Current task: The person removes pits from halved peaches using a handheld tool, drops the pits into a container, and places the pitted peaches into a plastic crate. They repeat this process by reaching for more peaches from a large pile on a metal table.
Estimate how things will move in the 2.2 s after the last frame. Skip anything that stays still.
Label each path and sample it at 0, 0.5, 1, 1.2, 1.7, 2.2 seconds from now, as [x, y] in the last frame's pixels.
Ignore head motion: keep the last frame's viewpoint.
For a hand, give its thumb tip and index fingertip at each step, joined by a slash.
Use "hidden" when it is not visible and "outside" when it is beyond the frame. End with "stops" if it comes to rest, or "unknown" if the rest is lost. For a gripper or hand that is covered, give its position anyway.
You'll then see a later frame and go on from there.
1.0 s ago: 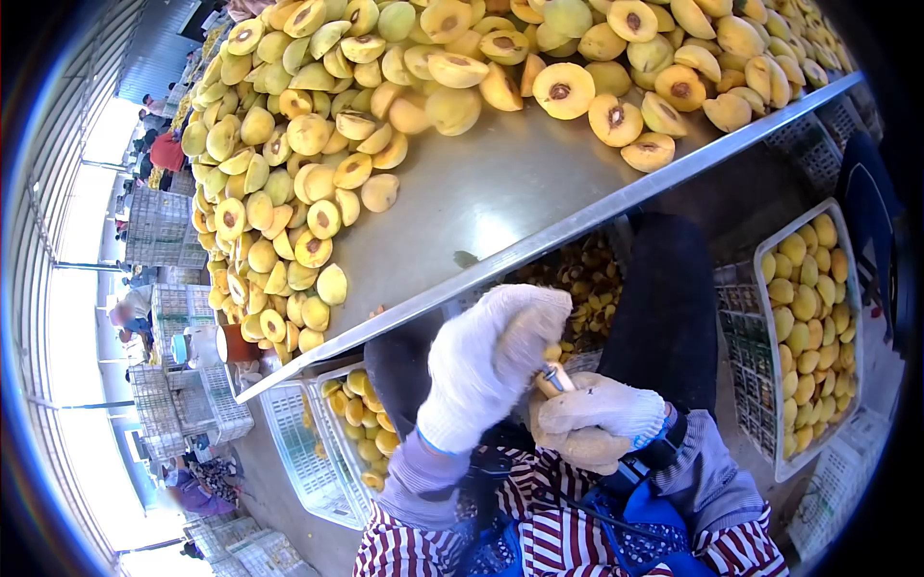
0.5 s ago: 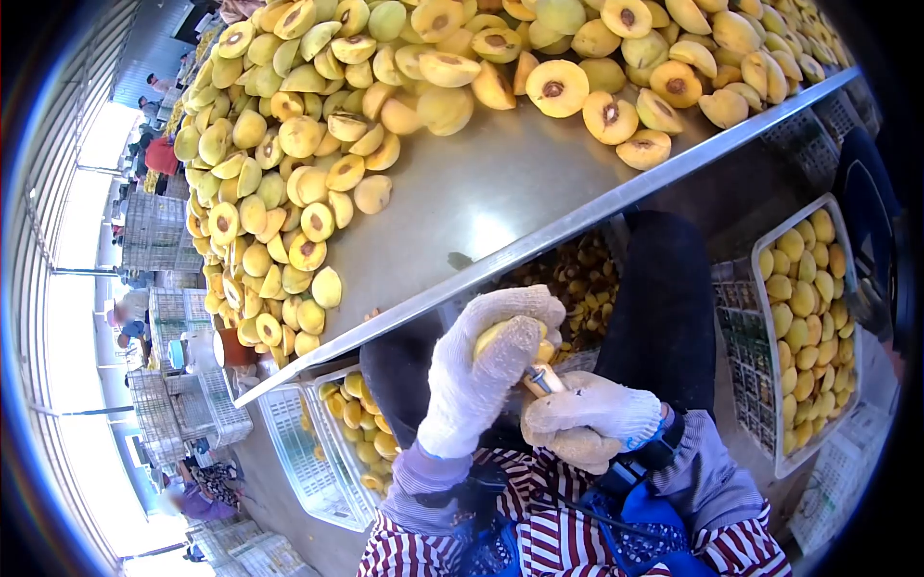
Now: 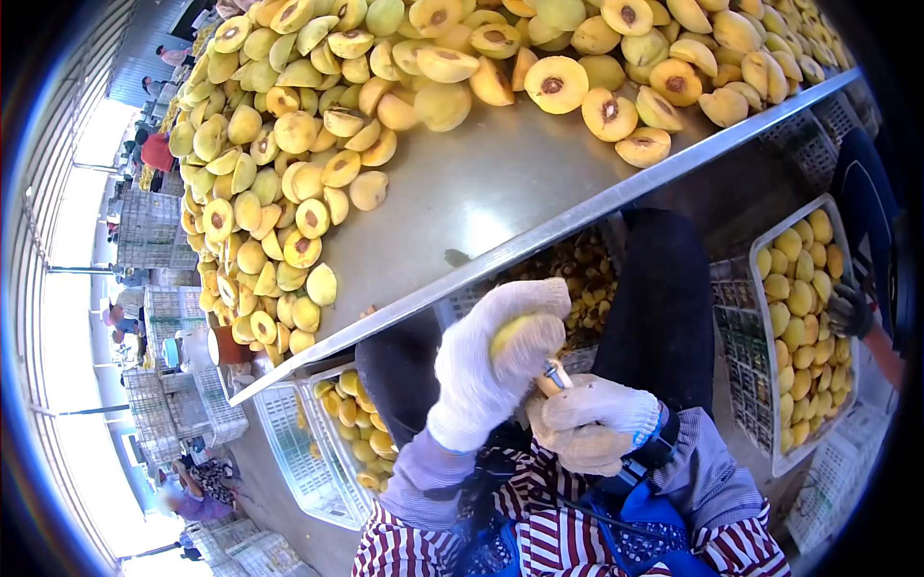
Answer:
yellow peach half: [520, 338] [543, 346] [549, 347] [535, 367] [501, 359] hidden
metal pitting tool with wooden handle: [556, 376] [555, 388] [557, 397] [546, 396] [539, 422] [521, 368]
peach pit with yellow flesh: hidden hidden hidden hidden [512, 414] [517, 338]
left hand: [551, 321]/[555, 299] [537, 357]/[550, 302] [548, 358]/[540, 304] [468, 324]/[549, 309] [446, 304]/[514, 303] [325, 377]/[303, 360]
right hand: [538, 412]/[565, 441] [565, 409]/[561, 436] [558, 422]/[555, 449] [543, 428]/[541, 455] [531, 456]/[564, 469] [504, 407]/[519, 421]

